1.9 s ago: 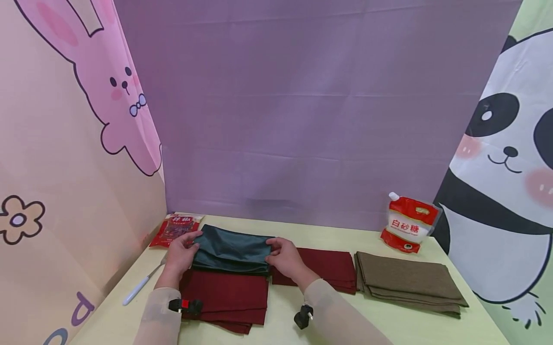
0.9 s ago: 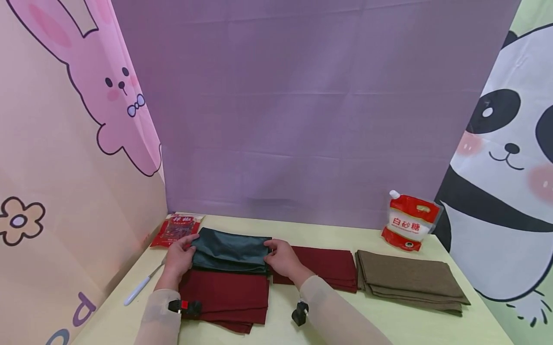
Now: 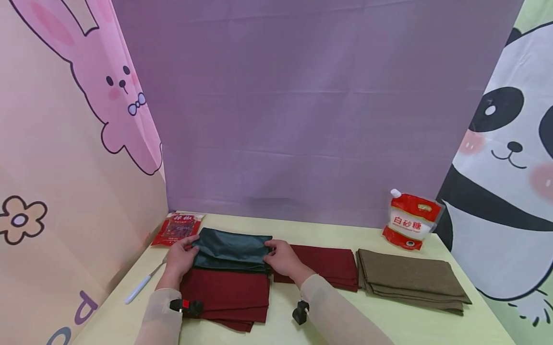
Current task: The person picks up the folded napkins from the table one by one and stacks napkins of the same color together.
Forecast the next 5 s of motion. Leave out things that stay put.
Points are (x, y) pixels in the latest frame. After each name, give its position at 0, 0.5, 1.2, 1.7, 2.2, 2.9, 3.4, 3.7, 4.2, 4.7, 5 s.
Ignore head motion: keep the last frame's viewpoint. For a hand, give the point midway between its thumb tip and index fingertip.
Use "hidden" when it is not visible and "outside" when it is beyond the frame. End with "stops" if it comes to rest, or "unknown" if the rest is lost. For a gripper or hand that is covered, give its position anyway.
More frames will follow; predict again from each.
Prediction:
left hand: (213, 239) (214, 239) (214, 239) (214, 236) (217, 230) (219, 237) (216, 246) (217, 248) (212, 251) (209, 254) (207, 255)
right hand: (275, 247) (277, 246) (278, 246) (280, 245) (284, 246) (284, 253) (281, 258) (279, 259) (278, 262) (277, 266) (276, 269)

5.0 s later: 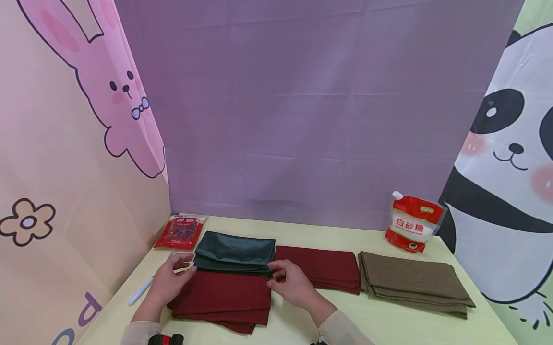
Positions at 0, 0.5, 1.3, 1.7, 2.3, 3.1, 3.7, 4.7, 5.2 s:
dark red folded napkin: (225, 299) (225, 299) (228, 302) (231, 307) (235, 311) (244, 308) (249, 303) (256, 293) (262, 286)
left hand: (209, 258) (206, 260) (208, 272) (209, 279) (215, 284) (228, 274) (229, 284) (232, 275) (239, 271)
right hand: (278, 271) (277, 274) (280, 278) (282, 285) (287, 294) (293, 283) (295, 288) (298, 277) (303, 272)

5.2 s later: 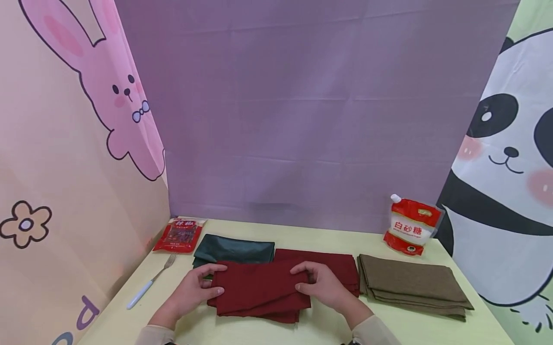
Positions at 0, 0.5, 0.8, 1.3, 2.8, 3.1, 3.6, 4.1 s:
dark red folded napkin: (261, 288) (266, 283) (272, 281) (277, 275) (297, 253) (302, 252) (308, 251) (312, 253)
left hand: (238, 274) (241, 269) (246, 270) (252, 264) (273, 243) (278, 242) (283, 238) (288, 242)
right hand: (302, 275) (304, 270) (310, 268) (317, 264) (340, 246) (343, 245) (348, 244) (352, 243)

